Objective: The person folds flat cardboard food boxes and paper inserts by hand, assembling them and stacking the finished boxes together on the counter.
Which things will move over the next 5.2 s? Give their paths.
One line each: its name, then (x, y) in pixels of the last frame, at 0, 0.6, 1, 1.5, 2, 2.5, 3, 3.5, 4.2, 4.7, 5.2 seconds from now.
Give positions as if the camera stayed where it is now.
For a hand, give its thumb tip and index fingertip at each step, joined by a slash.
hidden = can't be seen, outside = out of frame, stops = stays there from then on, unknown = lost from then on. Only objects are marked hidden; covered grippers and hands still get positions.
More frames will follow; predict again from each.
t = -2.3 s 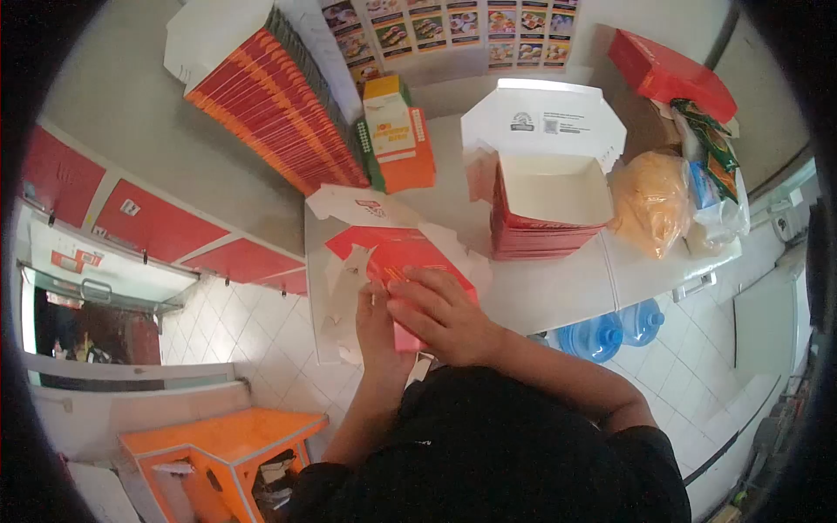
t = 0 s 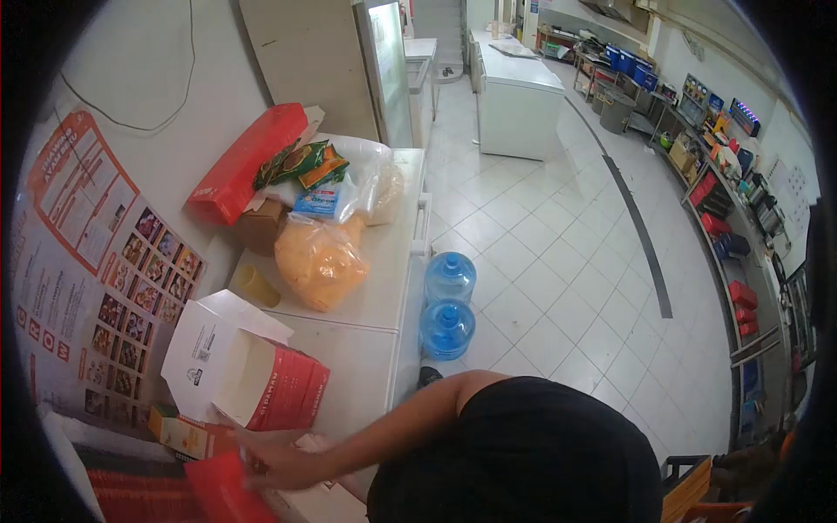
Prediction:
red and white cardboard food box: hidden hidden hidden outside outside (281, 501) (210, 332) (227, 364) (235, 375) stops
red and white cardboard food box: hidden hidden hidden hidden hidden hidden outside outside outside (282, 514) outside

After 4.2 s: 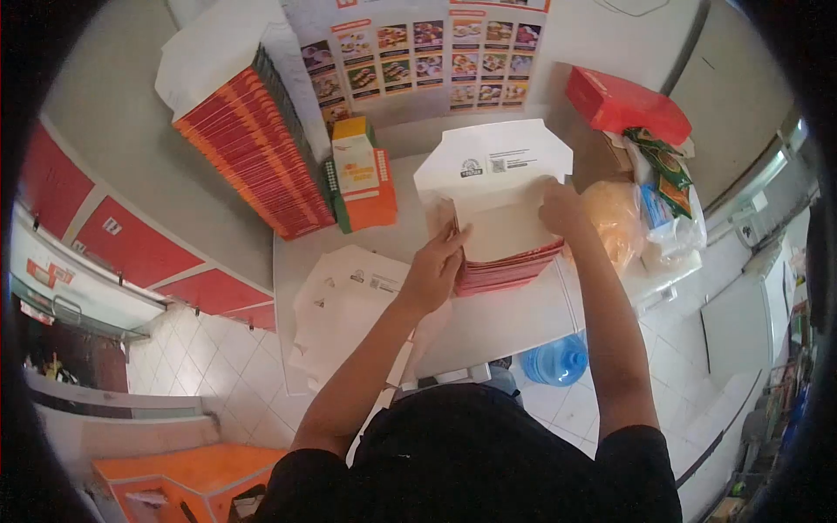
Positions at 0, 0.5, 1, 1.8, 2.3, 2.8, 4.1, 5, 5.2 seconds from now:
red and white cardboard food box: (353, 307) (362, 315) (309, 309) (274, 354) (361, 400) (339, 361) (339, 338) (385, 368) (416, 336)
left hand: (461, 257)/(466, 224) (399, 354)/(390, 328) (346, 313)/(350, 305) (365, 342)/(372, 320) (374, 380)/(365, 358) (341, 350)/(291, 327) (372, 339)/(379, 337) (411, 404)/(411, 398) (419, 441)/(424, 435)
right hand: (545, 203)/(548, 192) (554, 181)/(567, 185) (377, 398)/(360, 351) (375, 345)/(368, 309) (399, 379)/(391, 360) (402, 362)/(397, 316) (379, 350)/(378, 325) (435, 381)/(427, 358) (472, 308)/(482, 273)

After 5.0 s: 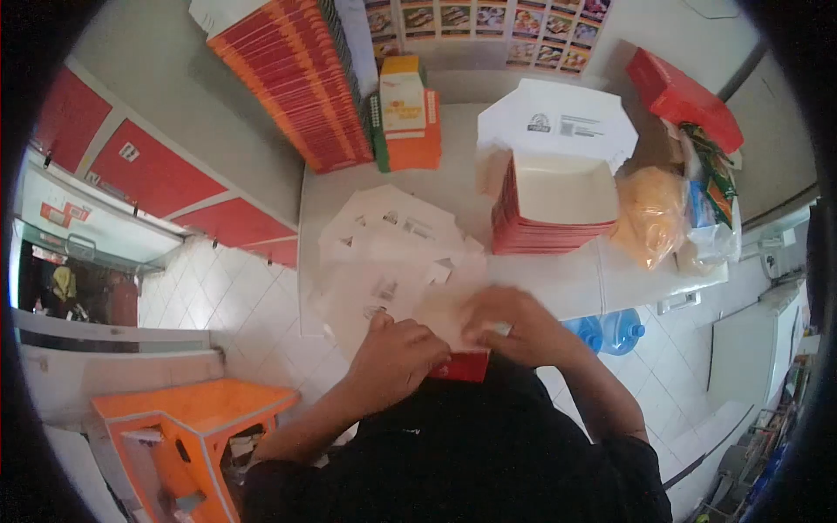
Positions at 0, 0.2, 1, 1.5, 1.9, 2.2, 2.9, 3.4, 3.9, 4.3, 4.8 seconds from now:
red and white cardboard food box: (418, 320) (467, 287) (567, 166) (562, 173) stops
red and white cardboard food box: hidden hidden (379, 258) (379, 258) (401, 258) (393, 260) (409, 252) (401, 278) (443, 303) (433, 341) (431, 296)
left hand: (441, 364)/(442, 357) (451, 409)/(459, 403) (518, 204)/(512, 162) (515, 211)/(526, 176) (436, 323)/(417, 273) (423, 324)/(407, 287) (377, 271)/(385, 258) (388, 284)/(402, 268) (408, 329)/(403, 301) (402, 332)/(382, 303) (367, 306)/(327, 271)
right hand: (470, 342)/(466, 315) (528, 268)/(541, 232) (610, 186)/(620, 163) (612, 181)/(615, 161) (600, 167)/(623, 168) (511, 252)/(525, 234) (408, 359)/(390, 312) (413, 312)/(410, 274) (444, 333)/(425, 289) (439, 342)/(428, 313) (445, 322)/(444, 266)

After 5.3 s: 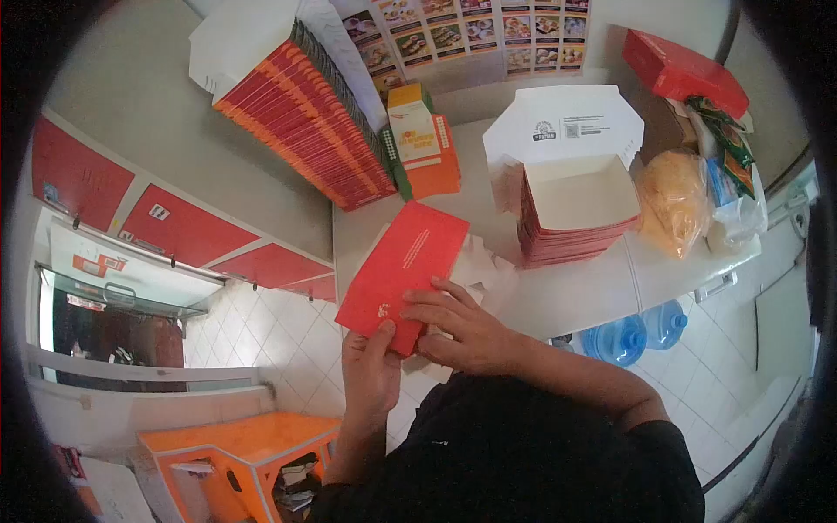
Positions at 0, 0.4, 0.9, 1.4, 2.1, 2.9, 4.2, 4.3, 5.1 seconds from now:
red and white cardboard food box: (405, 275) (393, 309) (442, 297) (465, 355) (621, 122) (577, 179) stops
red and white cardboard food box: hidden hidden hidden hidden (402, 291) (402, 291) (406, 311) (402, 307) (456, 367)
left hand: (384, 320)/(383, 299) (396, 305)/(393, 292) (455, 346)/(451, 341) (454, 351)/(448, 321) (543, 207)/(531, 180) (532, 220)/(548, 197) (429, 314)/(432, 301) (429, 322)/(433, 309) (464, 373)/(456, 363)
right hand: (428, 345)/(423, 340) (434, 316)/(434, 306) (455, 324)/(447, 289) (479, 360)/(472, 340) (628, 164)/(642, 142) (628, 171)/(627, 151) (457, 355)/(433, 297) (471, 372)/(439, 320) (489, 333)/(466, 304)

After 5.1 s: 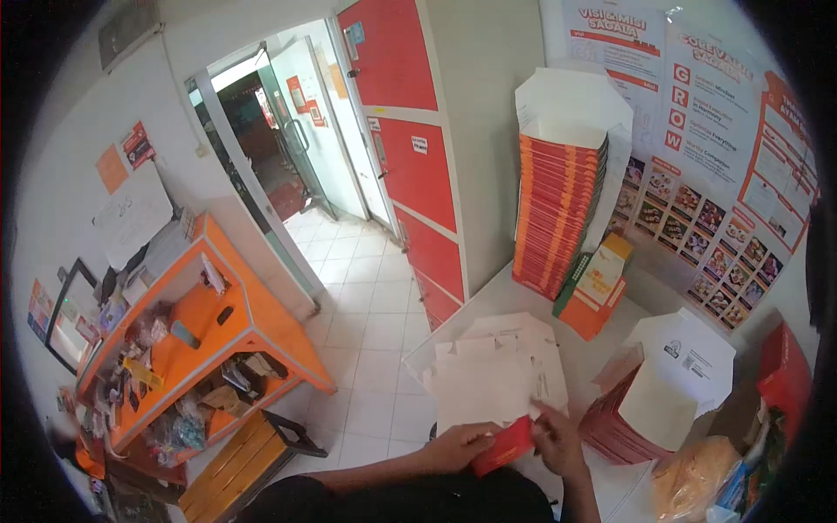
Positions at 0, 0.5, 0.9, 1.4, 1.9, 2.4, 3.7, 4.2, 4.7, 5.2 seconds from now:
red and white cardboard food box: (497, 425) (495, 443) (497, 441) (462, 398) (470, 399) (479, 406) (667, 414) (698, 373) (670, 389) (665, 390)
left hand: (490, 436)/(492, 427) (497, 442)/(496, 417) (496, 424)/(491, 386) (466, 398)/(471, 391) (464, 391)/(479, 398) (492, 430)/(497, 428) (588, 438)/(588, 422) (629, 392)/(637, 372) (622, 389)/(637, 366) (609, 408)/(627, 378)
right hand: (529, 430)/(535, 402) (509, 437)/(517, 425) (496, 462)/(516, 422) (489, 429)/(508, 411) (474, 433)/(493, 424) (481, 433)/(496, 411) (704, 399)/(716, 390) (690, 409)/(714, 398) (688, 416)/(704, 403) (685, 414)/(691, 412)

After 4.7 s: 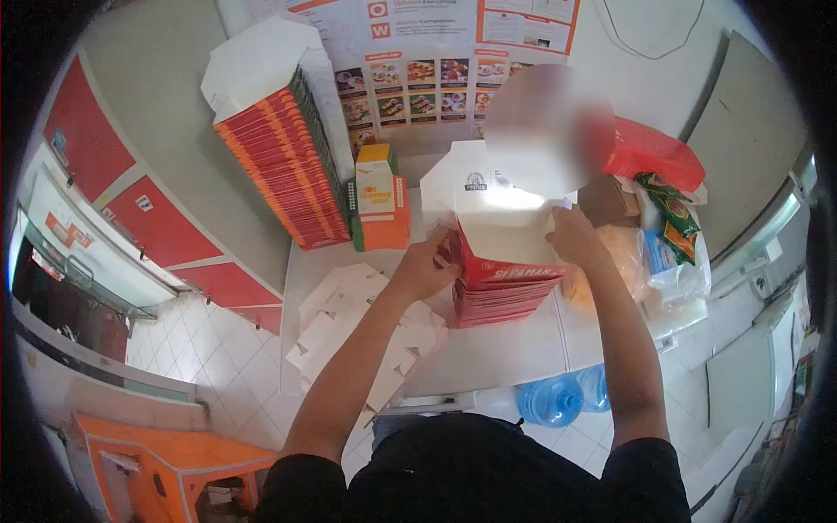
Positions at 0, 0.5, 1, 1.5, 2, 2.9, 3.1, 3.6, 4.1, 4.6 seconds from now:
red and white cardboard food box: (366, 337) (366, 337) (357, 337) (300, 385) (287, 427) (371, 437) (328, 393) (321, 402) (329, 396) (386, 436)
left hand: (459, 267)/(457, 238) (460, 292)/(454, 256) (379, 393)/(377, 366) (319, 371)/(327, 355) (348, 395)/(354, 381) (377, 419)/(342, 387) (335, 402)/(272, 392) (335, 385)/(341, 371) (374, 389)/(375, 375) (391, 422)/(372, 399)
right hand: (548, 239)/(555, 218) (544, 239)/(548, 234) (472, 393)/(464, 372) (360, 414)/(338, 380) (346, 406)/(334, 371) (412, 430)/(386, 397) (402, 371)/(396, 332) (375, 411)/(384, 401) (381, 395)/(375, 369) (407, 394)/(399, 357)

